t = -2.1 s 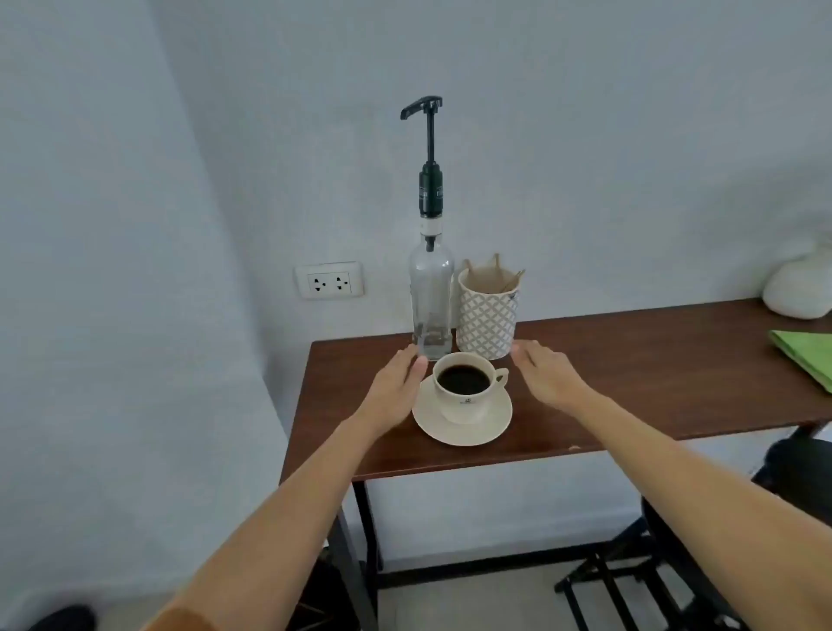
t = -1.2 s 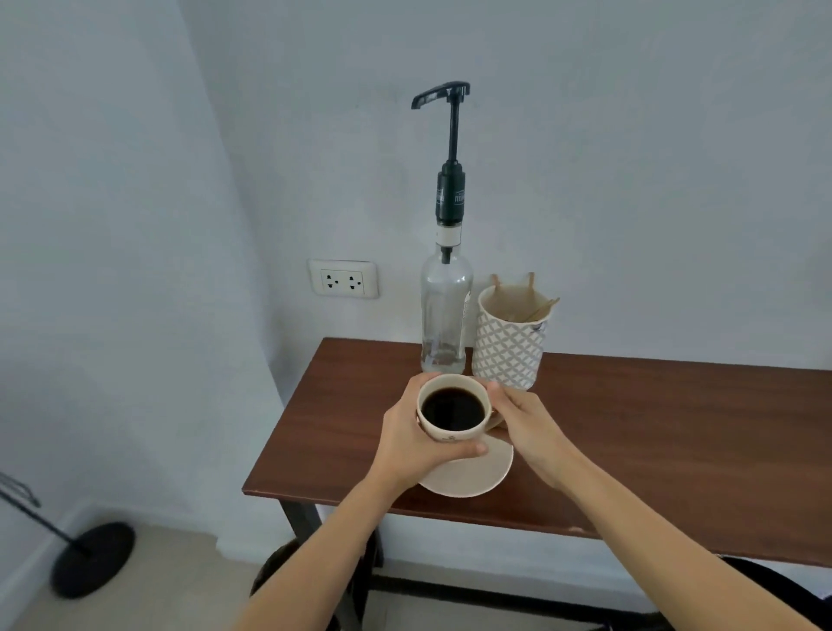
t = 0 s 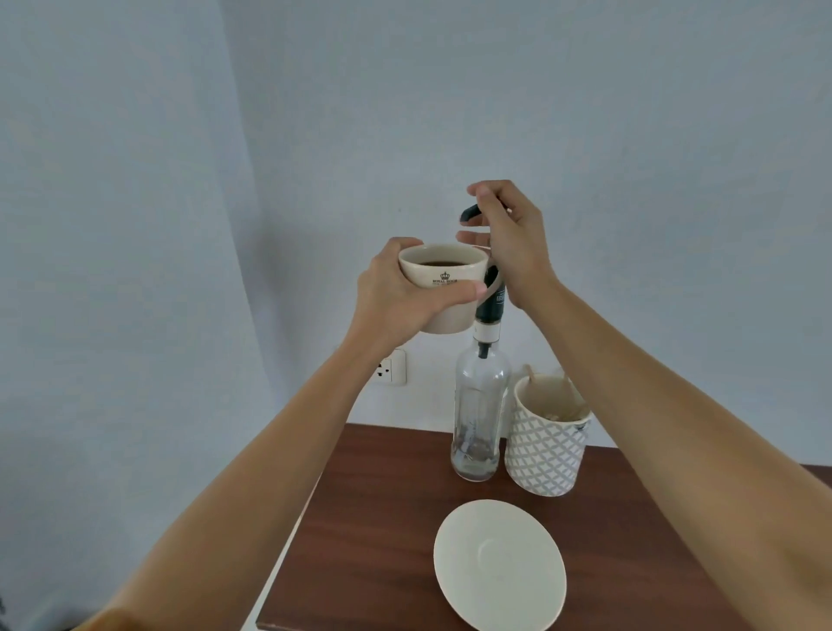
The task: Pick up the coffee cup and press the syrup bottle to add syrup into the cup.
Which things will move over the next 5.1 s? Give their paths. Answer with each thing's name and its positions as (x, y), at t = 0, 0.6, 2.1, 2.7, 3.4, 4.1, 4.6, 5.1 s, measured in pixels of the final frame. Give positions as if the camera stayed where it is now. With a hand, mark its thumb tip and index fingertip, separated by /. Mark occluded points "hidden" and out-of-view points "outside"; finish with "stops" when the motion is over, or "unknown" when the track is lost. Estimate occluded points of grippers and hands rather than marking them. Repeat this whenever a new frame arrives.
right hand: (483, 190)/(468, 193) (469, 188)/(477, 210) stops

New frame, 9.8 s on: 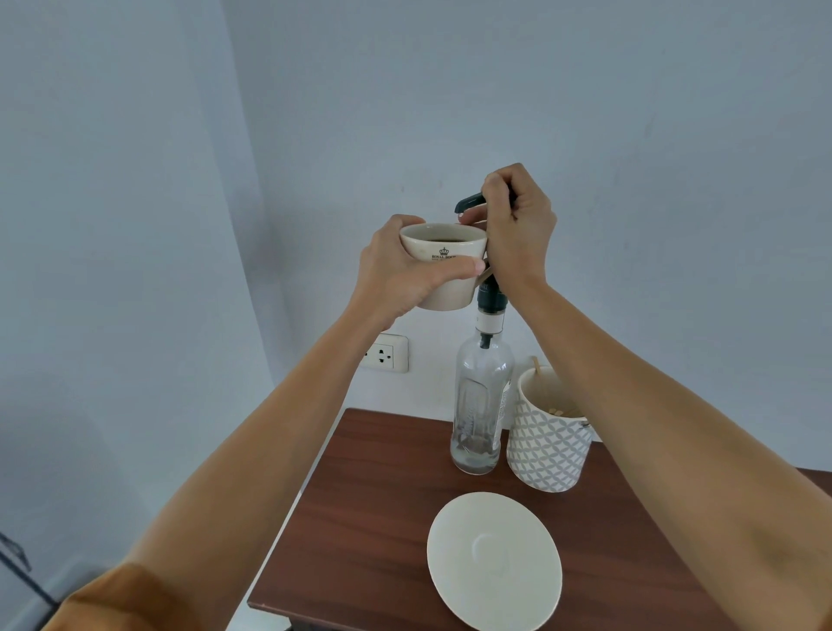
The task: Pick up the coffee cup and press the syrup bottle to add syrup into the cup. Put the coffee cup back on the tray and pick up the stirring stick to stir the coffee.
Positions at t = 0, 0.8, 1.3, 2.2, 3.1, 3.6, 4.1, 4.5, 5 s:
white coffee cup: (445, 265) (443, 263) (443, 264) (445, 263) (458, 331) (493, 472) (493, 526) (493, 529) (496, 535)
left hand: (483, 261)/(436, 224) (484, 259)/(435, 224) (485, 258)/(435, 224) (487, 260)/(435, 224) (499, 343)/(445, 287) (526, 515)/(485, 436) (528, 585)/(491, 485) (523, 579)/(485, 473) (519, 572)/(488, 489)
right hand: (495, 185)/(486, 200) (497, 186)/(486, 199) (499, 189)/(487, 201) (496, 170)/(484, 193) (525, 294)/(497, 317) (548, 455)/(531, 474) (544, 518)/(531, 536) (581, 471)/(585, 468) (588, 385)/(590, 373)

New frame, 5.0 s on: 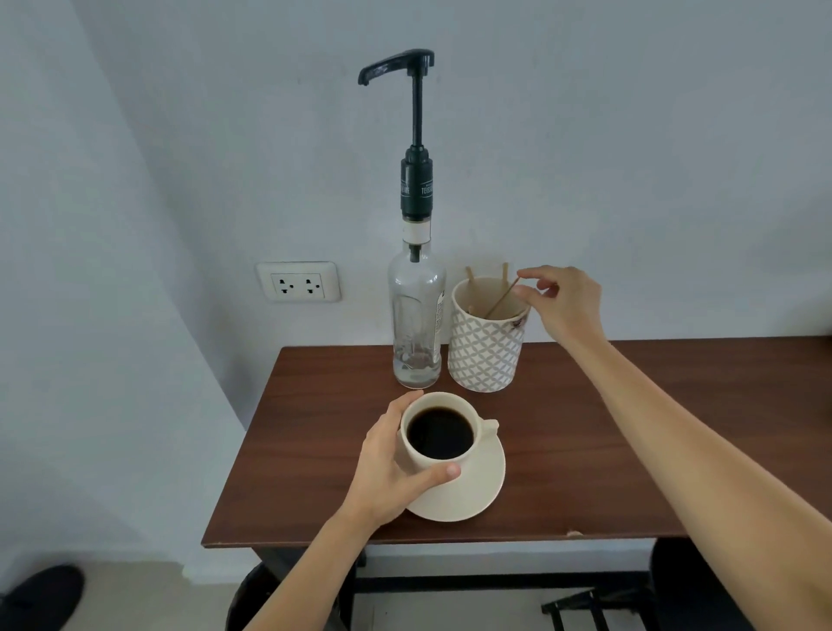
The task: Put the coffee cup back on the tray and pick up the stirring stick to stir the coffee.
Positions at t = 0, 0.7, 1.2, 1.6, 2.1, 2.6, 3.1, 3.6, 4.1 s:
wooden stirring stick: (502, 299) (512, 263) (477, 396) (485, 380) (494, 387) (478, 408) (458, 401) (472, 384) (492, 388)
right hand: (518, 287)/(519, 276) (526, 253)/(522, 256) (490, 372)/(494, 381) (478, 374)/(474, 387) (487, 382)/(481, 396) (472, 400)/(468, 412) (454, 395)/(449, 406) (467, 379)/(464, 391) (482, 384)/(480, 397)

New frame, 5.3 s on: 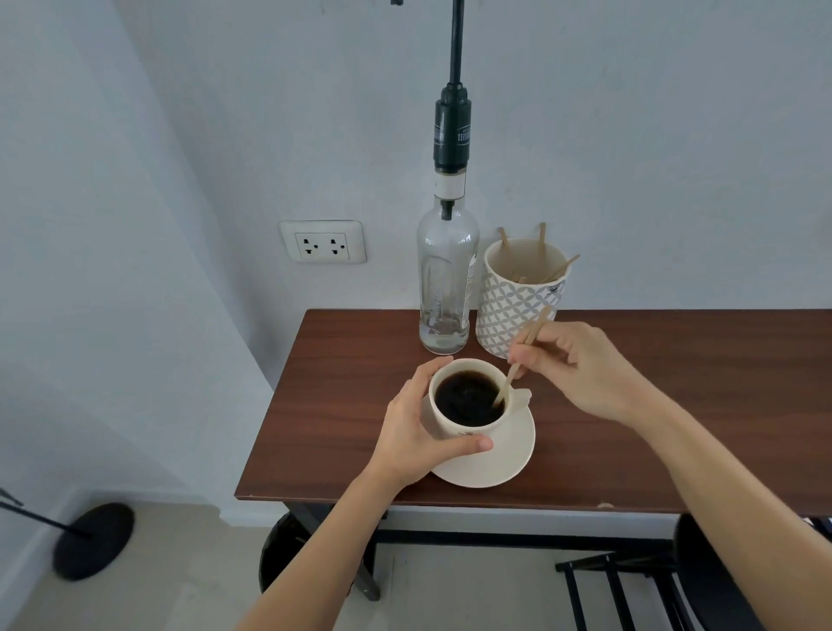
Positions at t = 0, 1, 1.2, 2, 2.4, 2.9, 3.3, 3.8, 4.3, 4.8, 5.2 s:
wooden stirring stick: (521, 358) (500, 350) (511, 365) (509, 373) (507, 375) (490, 362) (495, 355) (519, 346) (522, 359) (495, 369) (496, 366)
right hand: (512, 352)/(509, 366) (497, 343)/(492, 354) (505, 357)/(501, 371) (502, 366)/(497, 379) (501, 365)/(497, 377) (485, 359)/(480, 371) (490, 350)/(485, 362) (512, 338)/(508, 351) (509, 354)/(508, 369) (491, 359)/(488, 374) (491, 361)/(486, 376)

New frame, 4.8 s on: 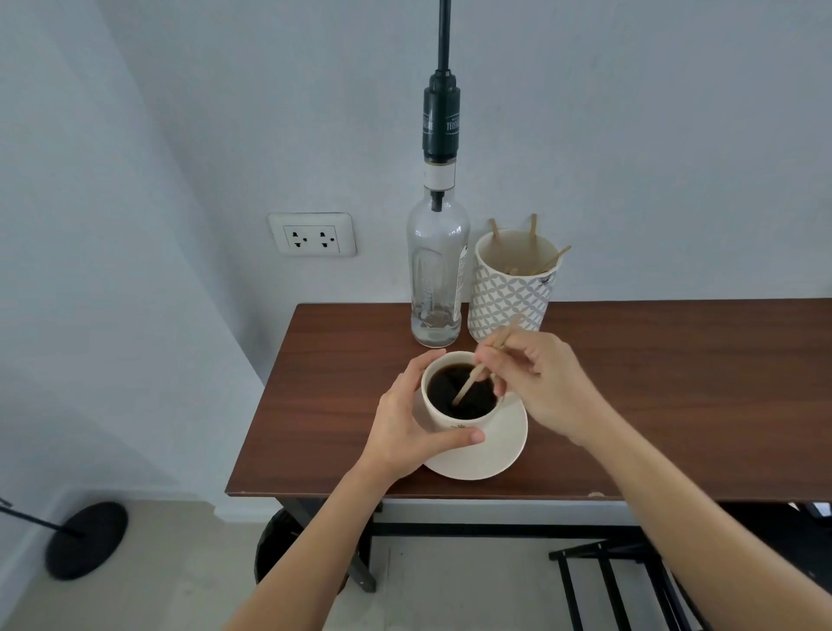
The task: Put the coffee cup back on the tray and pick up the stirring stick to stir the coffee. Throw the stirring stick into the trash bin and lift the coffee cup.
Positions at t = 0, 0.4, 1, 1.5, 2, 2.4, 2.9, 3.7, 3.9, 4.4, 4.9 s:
wooden stirring stick: (486, 362) (487, 358) (513, 340) (513, 346) (545, 332) (528, 300) (166, 401) hidden hidden hidden hidden
left hand: (483, 433)/(448, 355) (483, 434)/(448, 355) (483, 433)/(446, 356) (483, 432)/(450, 353) (484, 437)/(448, 349) (313, 341)/(315, 313) (129, 365)/(125, 345) (156, 370)/(139, 340) (149, 362)/(139, 329) (377, 408)/(374, 364) (435, 440)/(417, 391)
right hand: (482, 352)/(479, 366) (482, 353)/(477, 368) (506, 330)/(503, 341) (513, 334)/(506, 348) (552, 314)/(538, 327) (554, 269)/(536, 289) (174, 386)/(167, 395) (193, 435)/(204, 428) (163, 392)/(177, 382) (465, 453)/(459, 447) (498, 442)/(512, 417)

